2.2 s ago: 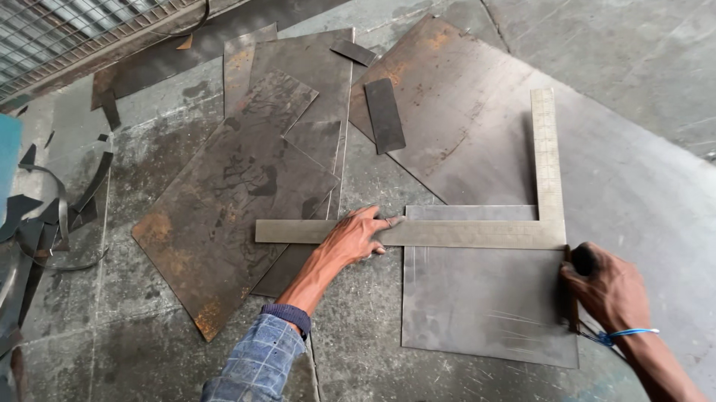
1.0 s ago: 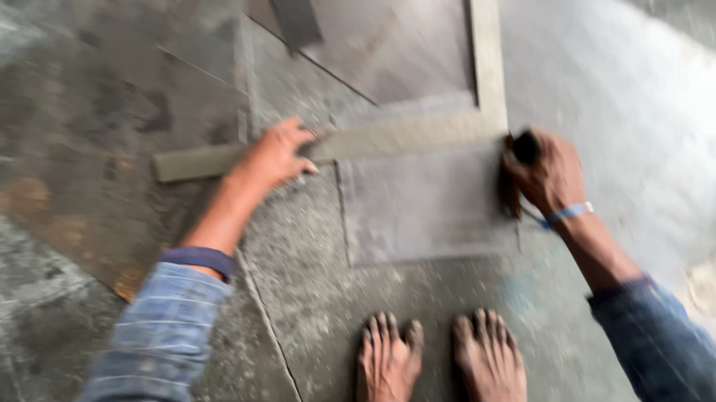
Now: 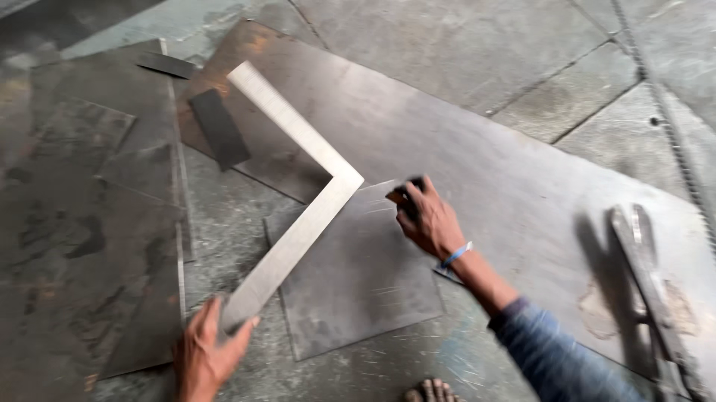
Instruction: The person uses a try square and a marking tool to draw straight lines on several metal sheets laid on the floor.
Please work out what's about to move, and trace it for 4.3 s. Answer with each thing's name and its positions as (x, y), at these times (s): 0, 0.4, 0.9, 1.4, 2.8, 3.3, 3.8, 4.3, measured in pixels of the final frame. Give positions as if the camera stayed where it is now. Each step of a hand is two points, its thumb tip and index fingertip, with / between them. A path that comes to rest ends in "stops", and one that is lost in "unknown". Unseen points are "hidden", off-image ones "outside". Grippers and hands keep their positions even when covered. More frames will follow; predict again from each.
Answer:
steel L-shaped try square: (304, 230) (279, 268) (326, 282) (330, 267) (342, 223) (362, 268) (365, 266) (369, 268)
small square grey metal sheet: (352, 268) (357, 279) (371, 323) (371, 323) (380, 269) (369, 217) stops
yellow marking tool: (399, 200) (437, 229) (414, 232) (416, 221) (477, 252) (473, 226) (471, 243) (468, 245)
left hand: (250, 318)/(219, 295) (225, 378)/(199, 361) (272, 342)/(256, 302) (271, 334)/(263, 293) (293, 299)/(280, 270) (292, 306)/(295, 266) (349, 282)/(361, 249) (349, 284)/(361, 250)
right hand: (400, 210)/(400, 191) (440, 254)/(445, 225) (417, 230)/(422, 223) (419, 232)/(425, 222) (459, 264)/(474, 245) (463, 246)/(466, 221) (459, 260)/(469, 236) (455, 272)/(476, 244)

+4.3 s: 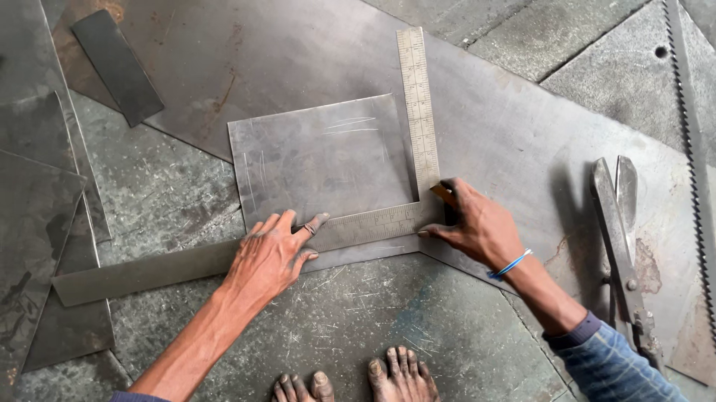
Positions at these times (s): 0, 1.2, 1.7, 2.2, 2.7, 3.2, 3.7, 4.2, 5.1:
steel L-shaped try square: (333, 234) (333, 230) (333, 231) (333, 226) (333, 226) (299, 248) (295, 250) (284, 248) (301, 245)
yellow marking tool: (445, 195) (437, 249) (425, 247) (430, 256) (429, 257) (416, 179) (409, 184) (399, 191) (312, 273)
left hand: (311, 257)/(321, 216) (314, 253)/(323, 215) (314, 253)/(324, 215) (313, 250)/(322, 213) (312, 251)/(320, 215) (281, 276)/(289, 229) (275, 273)/(279, 234) (211, 284)/(213, 228) (219, 278)/(239, 238)
right hand: (431, 228)/(453, 193) (429, 257)/(426, 238) (418, 255)/(417, 236) (428, 273)/(423, 254) (435, 286)/(445, 269) (411, 207)/(417, 183) (402, 210)/(409, 186) (402, 216)/(408, 187) (312, 281)/(310, 262)

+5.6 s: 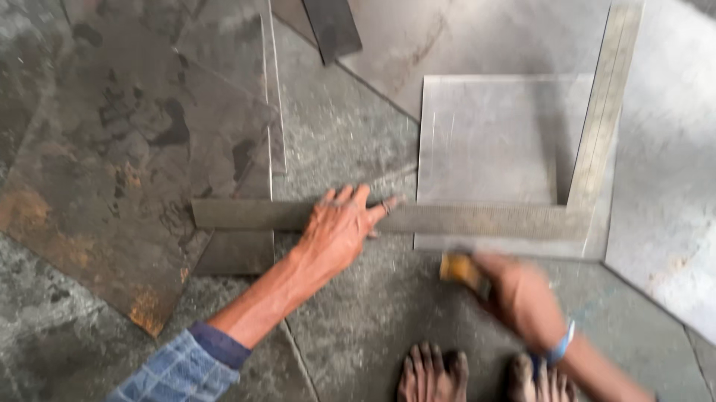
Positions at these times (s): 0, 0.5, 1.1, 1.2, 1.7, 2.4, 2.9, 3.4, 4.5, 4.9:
steel L-shaped try square: (459, 220) (459, 221) (465, 217) (463, 215) (467, 212) (474, 205) (669, 261) hidden (438, 268) (434, 266)
small square grey metal sheet: (515, 164) (515, 164) (515, 164) (515, 164) (515, 164) (515, 164) (528, 177) (517, 187) (525, 194) (525, 194)
yellow marking tool: (459, 269) (462, 280) (448, 247) (447, 244) (441, 290) (574, 292) (698, 294) hidden (582, 361) (579, 355)
left hand: (365, 223)/(400, 198) (369, 229)/(400, 202) (374, 223)/(403, 194) (374, 222)/(404, 194) (367, 217)/(402, 190) (371, 221)/(400, 183) (450, 140)/(409, 111) (428, 204)/(428, 203) (367, 243)/(379, 209) (349, 237)/(374, 208)
right hand: (476, 287)/(472, 262) (465, 294)/(465, 278) (454, 261)/(450, 235) (452, 259)/(449, 235) (446, 294)/(446, 270) (436, 307)/(440, 284) (665, 264)/(642, 255) unknown

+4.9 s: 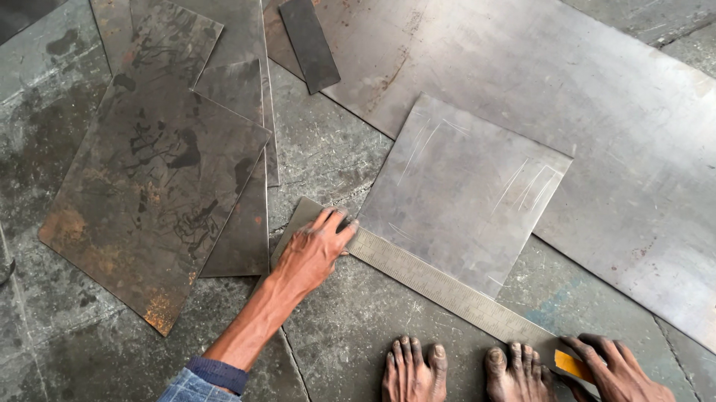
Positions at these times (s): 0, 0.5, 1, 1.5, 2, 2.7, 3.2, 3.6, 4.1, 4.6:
steel L-shaped try square: (416, 276) (416, 276) (414, 281) (410, 278) (426, 285) (411, 267) (419, 268) (422, 265) (415, 261) (416, 259)
yellow marking tool: (573, 366) (570, 356) (568, 365) (498, 288) (378, 232) (483, 285) (586, 341) (574, 337) (557, 331) (561, 327)
left hand: (332, 247)/(352, 221) (342, 245)/(353, 219) (338, 249)/(351, 224) (335, 254)/(343, 228) (329, 245)/(344, 231) (338, 246)/(341, 227) (337, 243)/(349, 214) (340, 241)/(352, 210) (326, 239)/(358, 212) (337, 230)/(360, 209)
right hand: (570, 380)/(568, 338) (566, 382)/(562, 331) (569, 387)/(563, 342) (515, 299)/(508, 289) (413, 248)/(385, 226) (527, 301)/(493, 283) (603, 374)/(590, 339) (583, 364)/(579, 326) (573, 376)/(558, 319) (577, 365)/(568, 316)

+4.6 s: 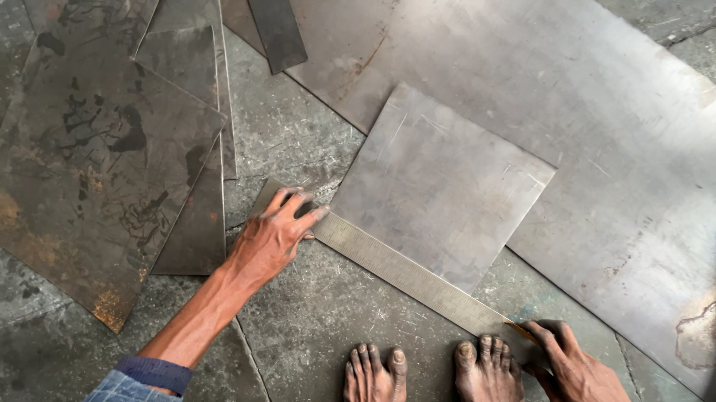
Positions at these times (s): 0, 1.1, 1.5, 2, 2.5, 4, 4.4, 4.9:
steel L-shaped try square: (383, 260) (391, 275) (413, 309) (418, 267) (407, 252) (400, 247) (399, 248) (405, 246)
small square grey metal sheet: (437, 190) (437, 190) (444, 201) (383, 285) stops
yellow marking tool: (524, 333) (517, 310) (511, 131) (548, 309) (538, 356) (546, 349) (432, 221) (517, 316)
left hand: (297, 230)/(323, 207) (302, 245)/(316, 215) (280, 282)/(311, 251) (322, 225)/(342, 197) (317, 223)/(342, 196) (332, 213)/(352, 189) (337, 215)/(339, 192) (333, 205)/(335, 192)
right hand: (535, 372)/(532, 322) (554, 317)/(528, 291) (506, 163)/(520, 123) (548, 328)/(548, 291) (548, 370)/(543, 333) (545, 365)/(540, 326) (442, 239)/(434, 212) (557, 329)/(514, 301)

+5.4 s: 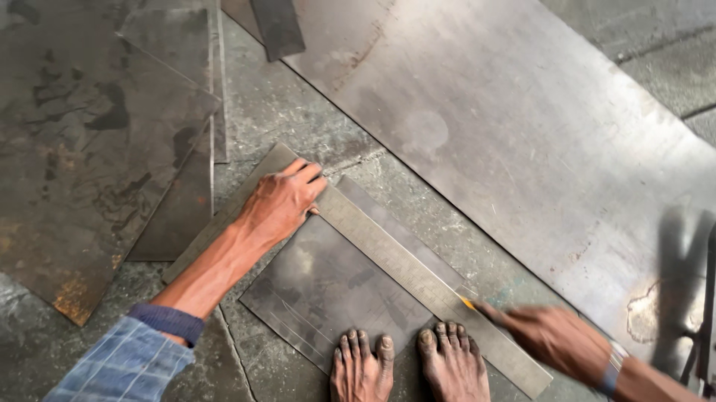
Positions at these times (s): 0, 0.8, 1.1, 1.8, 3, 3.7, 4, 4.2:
steel L-shaped try square: (375, 242) (514, 130) (517, 138) (507, 116) (405, 263) (395, 269) stops
yellow marking tool: (472, 306) (567, 238) (559, 231) (553, 216) (512, 353) (497, 356) (499, 359) (506, 365)
left hand: (313, 210)/(316, 191) (440, 263)/(444, 234) (440, 259)/(433, 233) (320, 194)/(305, 203) (319, 220)/(344, 199) (320, 219)/(340, 200) stops
right hand: (506, 315)/(469, 297) (537, 266)/(568, 230) (536, 258)/(570, 223) (530, 247)/(560, 212) (434, 358)/(434, 338) (501, 375)/(497, 327) (504, 384)/(497, 329) (510, 381)/(508, 330)

